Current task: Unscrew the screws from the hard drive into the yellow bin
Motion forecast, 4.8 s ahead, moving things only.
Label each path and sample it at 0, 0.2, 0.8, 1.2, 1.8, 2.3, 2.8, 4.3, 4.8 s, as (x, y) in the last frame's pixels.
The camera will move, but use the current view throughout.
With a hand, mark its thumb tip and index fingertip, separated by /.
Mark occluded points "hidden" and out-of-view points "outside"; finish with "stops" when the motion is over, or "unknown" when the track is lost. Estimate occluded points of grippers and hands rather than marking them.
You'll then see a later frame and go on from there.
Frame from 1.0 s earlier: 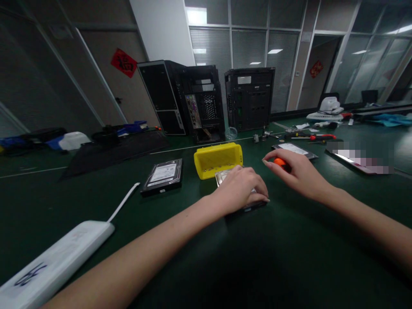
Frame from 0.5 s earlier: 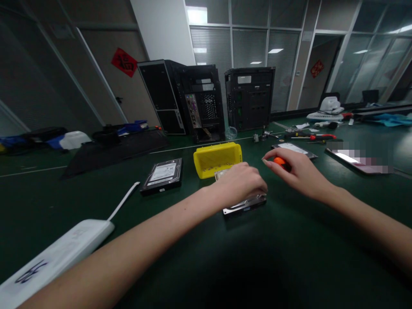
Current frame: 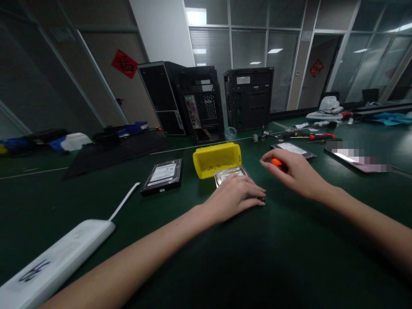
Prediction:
orange and black screwdriver: (277, 163) (278, 163) (275, 168) (274, 169) (274, 170) (274, 170) (274, 171) stops
left hand: (265, 204)/(271, 200) (261, 204)/(270, 199) (272, 227)/(279, 226) (277, 231)/(287, 231) (274, 226)/(276, 228) (264, 196)/(263, 196) (264, 199)/(265, 198) (265, 195)/(266, 196) (266, 196)/(268, 197)
right hand: (267, 167)/(263, 164) (267, 168)/(262, 164) (264, 171)/(261, 169) (265, 172)/(262, 170) (264, 173)/(262, 172) (264, 174)/(262, 172) (263, 175)/(262, 173) stops

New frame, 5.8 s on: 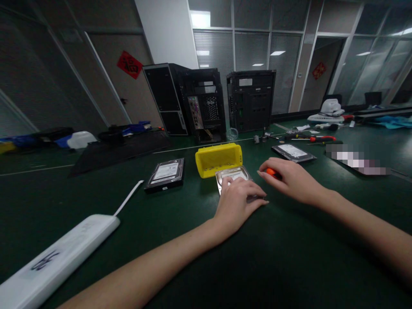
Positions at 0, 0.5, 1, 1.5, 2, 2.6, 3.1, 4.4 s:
orange and black screwdriver: (273, 173) (272, 173) (293, 167) (282, 164) (278, 165) (261, 164) (267, 164) (263, 164)
left hand: (268, 202)/(268, 199) (265, 203)/(270, 200) (264, 203)/(267, 187) (269, 202)/(269, 190) (269, 202)/(269, 190) (268, 201)/(268, 195) stops
right hand: (263, 177)/(261, 175) (263, 177)/(260, 176) (288, 148)/(274, 142) (292, 139)/(287, 131) (285, 143)/(280, 133) (251, 151)/(252, 142) (264, 148)/(267, 139) (262, 147)/(259, 136)

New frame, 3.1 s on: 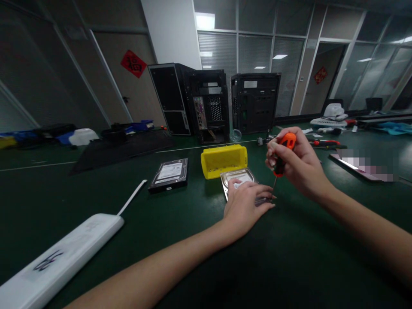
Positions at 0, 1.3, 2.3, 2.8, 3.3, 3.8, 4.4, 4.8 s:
right hand: (277, 149)/(280, 141) (275, 148)/(271, 137) (273, 147)/(271, 134) (279, 139)/(269, 140) (282, 137)/(264, 135) (269, 149)/(270, 142) (275, 143)/(272, 145) (283, 135)/(261, 144)

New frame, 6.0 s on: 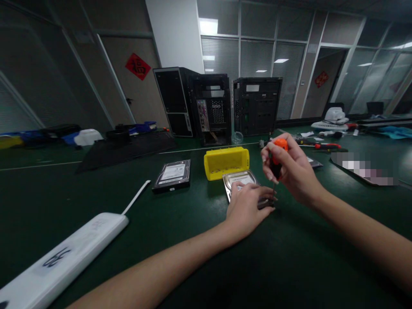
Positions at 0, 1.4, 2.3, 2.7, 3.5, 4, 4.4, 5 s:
orange and black screwdriver: (276, 168) (278, 166) (281, 165) (280, 167) (282, 167) (280, 167) (281, 167) (285, 166)
right hand: (272, 148)/(274, 151) (270, 155)/(275, 148) (285, 141)/(276, 137) (277, 149)/(276, 146) (282, 146)/(280, 147) (292, 137)/(272, 146) (289, 140)/(278, 146) (298, 136)/(277, 141)

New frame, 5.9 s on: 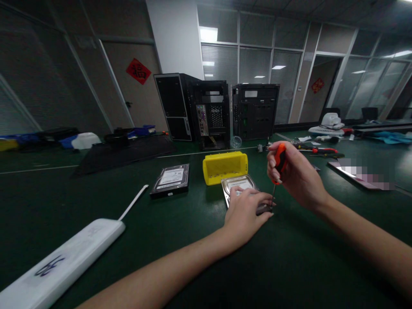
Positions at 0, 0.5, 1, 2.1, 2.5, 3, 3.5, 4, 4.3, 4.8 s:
left hand: (274, 214)/(276, 203) (274, 213)/(277, 204) (274, 214)/(276, 203) (274, 213)/(278, 203) (274, 214)/(276, 203) (274, 214)/(276, 203) (273, 213)/(277, 204) (274, 213)/(276, 203) (273, 213)/(276, 203) (243, 181)/(245, 174)
right hand: (288, 147)/(272, 151) (281, 153)/(283, 152) (283, 153)/(279, 154) (286, 148)/(278, 146) (284, 152)/(283, 150) (296, 145)/(275, 146) (281, 153)/(285, 151) (284, 151)/(279, 153) (278, 154)/(282, 154) (293, 145)/(277, 155)

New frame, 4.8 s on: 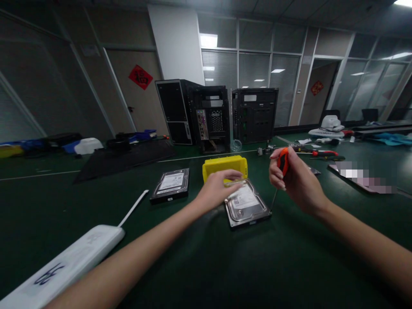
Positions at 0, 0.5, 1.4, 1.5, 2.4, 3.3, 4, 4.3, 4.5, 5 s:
orange and black screwdriver: (281, 176) (295, 172) (293, 189) (294, 191) stops
left hand: (243, 186)/(245, 178) (224, 180)/(229, 177) (224, 179)/(224, 180) (227, 179)/(227, 180) (264, 187)/(263, 186) (222, 179)/(221, 182) (223, 177)/(222, 178) (221, 177)/(222, 178) (219, 177)/(223, 177) (223, 176)/(223, 178)
right hand: (291, 151)/(275, 160) (317, 141)/(304, 151) (276, 162)/(275, 169) (270, 166)/(269, 170) (269, 168)/(268, 171) (264, 174)/(263, 178) stops

